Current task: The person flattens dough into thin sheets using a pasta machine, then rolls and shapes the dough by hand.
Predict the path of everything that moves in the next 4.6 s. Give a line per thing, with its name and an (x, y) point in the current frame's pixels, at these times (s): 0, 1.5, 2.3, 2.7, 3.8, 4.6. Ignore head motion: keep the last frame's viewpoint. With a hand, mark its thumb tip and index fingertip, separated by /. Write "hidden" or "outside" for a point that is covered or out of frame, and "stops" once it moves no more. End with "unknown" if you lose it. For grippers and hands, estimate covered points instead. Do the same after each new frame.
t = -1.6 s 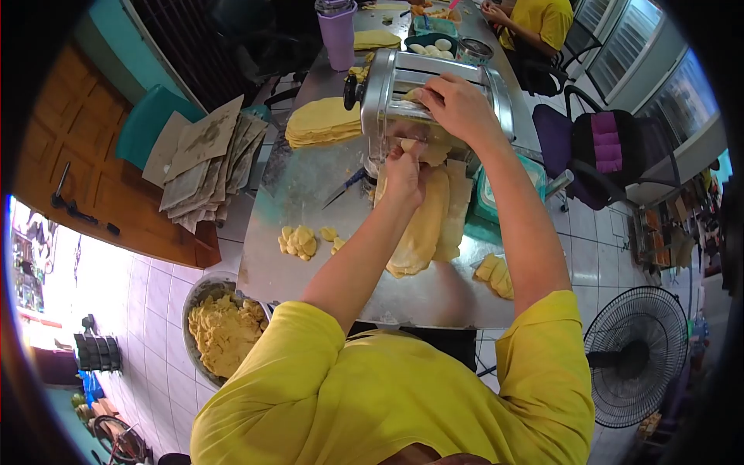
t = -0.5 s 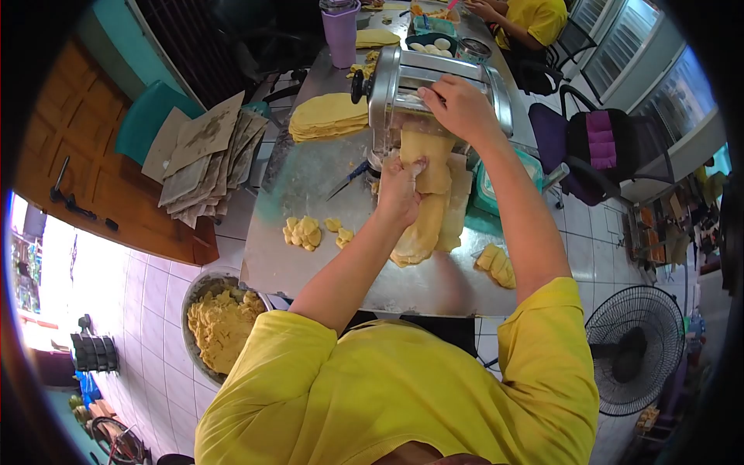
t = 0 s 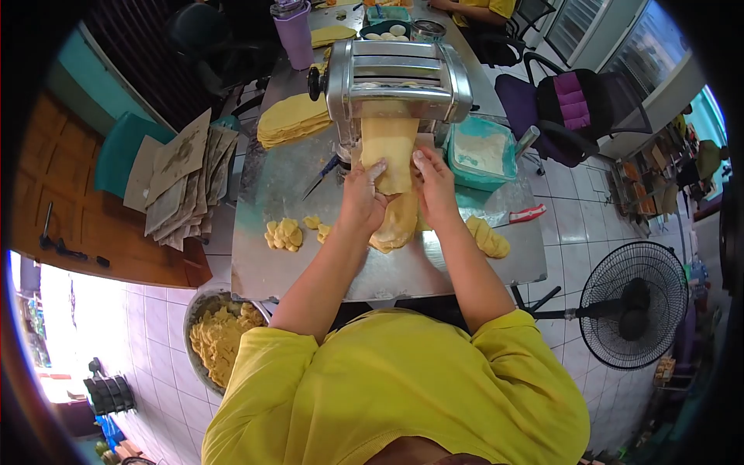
yellow dough sheet: (388, 151) (393, 186) stops
yellow dough piece: hidden (467, 222) (407, 224) (389, 236) (401, 219) (478, 127)
left hand: (383, 160)/(387, 148) (379, 226)/(381, 215) (412, 231)/(411, 220) (395, 225)/(403, 226) (384, 210)/(398, 208) (391, 224)/(387, 200)
right hand: (418, 154)/(412, 149) (461, 233)/(467, 215) (422, 229)/(417, 218) (407, 242)/(395, 222) (413, 223)/(414, 204) (484, 132)/(486, 128)

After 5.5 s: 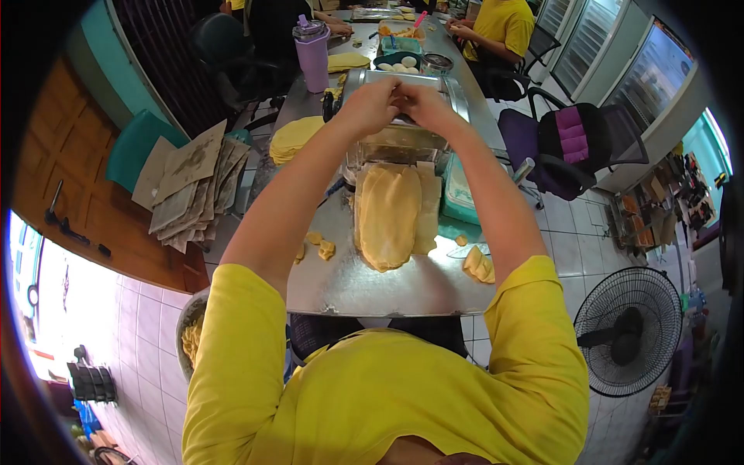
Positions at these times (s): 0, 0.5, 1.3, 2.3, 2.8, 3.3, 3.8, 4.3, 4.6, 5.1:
yellow dough piece: hidden hidden hidden (387, 109) (403, 145) (402, 162) (395, 165) (394, 181) (393, 207) (391, 205)
left hand: (399, 109)/(399, 84) (391, 106)/(402, 90) (394, 111)/(393, 105) (387, 149)/(374, 141) (388, 144)/(383, 137) (394, 147)/(388, 142) (390, 165)/(392, 156) (386, 183)/(389, 168) (385, 223)/(375, 201) (383, 251)/(381, 225)
right hand: (395, 102)/(391, 94) (412, 105)/(402, 98) (409, 110)/(412, 109) (399, 107)/(402, 105) (385, 107)/(393, 110) (385, 104)/(397, 110) (396, 112)/(397, 110) (414, 184)/(413, 172) (407, 219)/(411, 200) (449, 236)/(451, 222)

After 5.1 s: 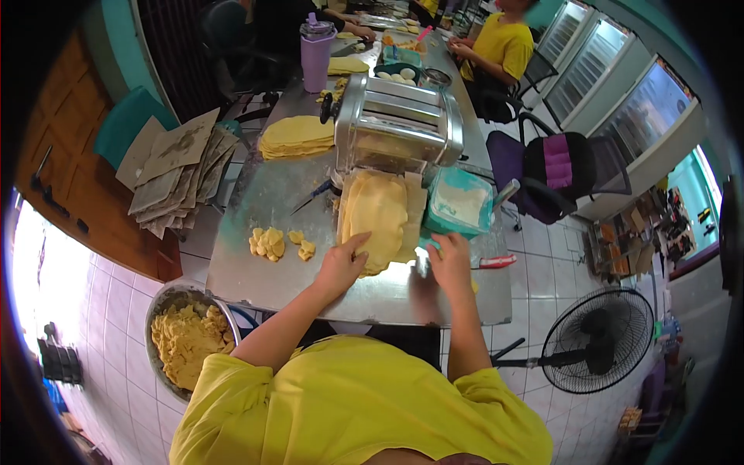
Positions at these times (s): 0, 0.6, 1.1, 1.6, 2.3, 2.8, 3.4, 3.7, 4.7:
yellow dough piece: hidden (456, 264) (380, 259) (349, 278) (344, 269) (309, 252) (315, 265) (342, 248) (351, 255)
left hand: (365, 256)/(365, 231) (366, 260)/(366, 246) (376, 254)/(387, 258) (354, 269)/(360, 270) (357, 270)/(359, 265) (322, 254)/(322, 246) (309, 250)/(320, 240) (336, 257)/(335, 241) (339, 254)/(339, 258)
right hand: (431, 248)/(434, 234) (447, 264)/(456, 250) (378, 268)/(388, 239) (361, 283)/(353, 263) (363, 279)/(358, 264) (376, 256)/(376, 250) (326, 267)/(317, 250) (347, 258)/(346, 245) (354, 257)/(355, 251)

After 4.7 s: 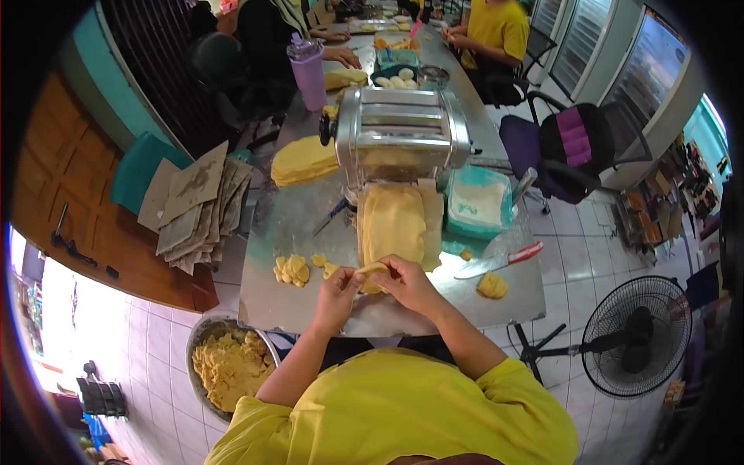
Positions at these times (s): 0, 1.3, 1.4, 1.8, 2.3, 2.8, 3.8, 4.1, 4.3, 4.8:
yellow dough piece: (372, 273) (432, 106) (425, 109) (400, 119) (395, 119) (398, 136) (402, 170) (398, 177) (397, 180) (397, 193)
left hand: (360, 274)/(362, 277) (419, 123)/(413, 92) (402, 130)/(400, 108) (393, 127)/(398, 112) (387, 125)/(392, 117) (378, 121)/(397, 99) (387, 165)/(382, 155) (393, 167)/(388, 159) (395, 173)/(391, 165) (390, 206)/(392, 196)
right hand: (375, 276)/(376, 269) (442, 102)/(437, 95) (406, 125)/(401, 115) (404, 127)/(400, 117) (403, 127)/(400, 121) (401, 117)/(403, 117) (382, 123)/(389, 123) (376, 128)/(386, 129) (377, 125)/(390, 128) (415, 184)/(423, 167)

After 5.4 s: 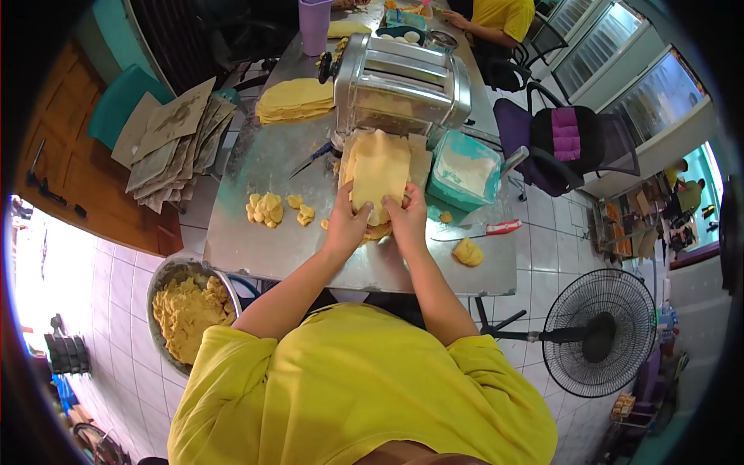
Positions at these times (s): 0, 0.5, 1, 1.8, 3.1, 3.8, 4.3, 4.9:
yellow dough piece: (467, 252) (467, 252) (467, 252) (467, 252) (466, 252) (448, 247) (397, 234) (412, 207)
small dough chunk: hidden hidden hidden hidden hidden hidden (443, 232) (453, 219)
left hand: (370, 202)/(358, 183) (338, 214)/(335, 195) (293, 207)/(290, 198) (321, 223)/(320, 216) (289, 212)/(287, 208) (425, 252)/(428, 235) (402, 233)/(403, 227) (403, 209)/(406, 204)
right hand: (386, 196)/(394, 184) (416, 212)/(418, 199) (484, 215)/(487, 210) (428, 216)/(432, 214) (461, 262)/(474, 253) (440, 257)/(454, 248) (435, 235)/(446, 221) (419, 212)/(416, 206)

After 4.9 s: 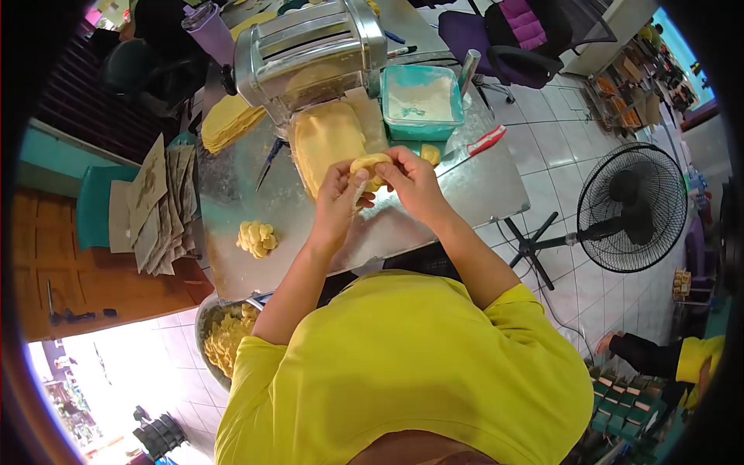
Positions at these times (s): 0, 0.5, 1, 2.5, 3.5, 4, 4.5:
yellow dough piece: (370, 166) (353, 169) (340, 183) (305, 18) (301, 42) (295, 44) (285, 52)
left hand: (360, 174)/(363, 166) (349, 175)/(341, 162) (343, 185)/(340, 181) (303, 26)/outside (286, 56)/(283, 51) (279, 38)/(275, 26) (306, 87)/(294, 84)
right hand: (377, 169)/(373, 164) (361, 171)/(361, 162) (347, 178)/(348, 173) (313, 11)/(307, 2) (314, 40)/(313, 39) (298, 43)/(301, 40) (284, 50)/(297, 48)

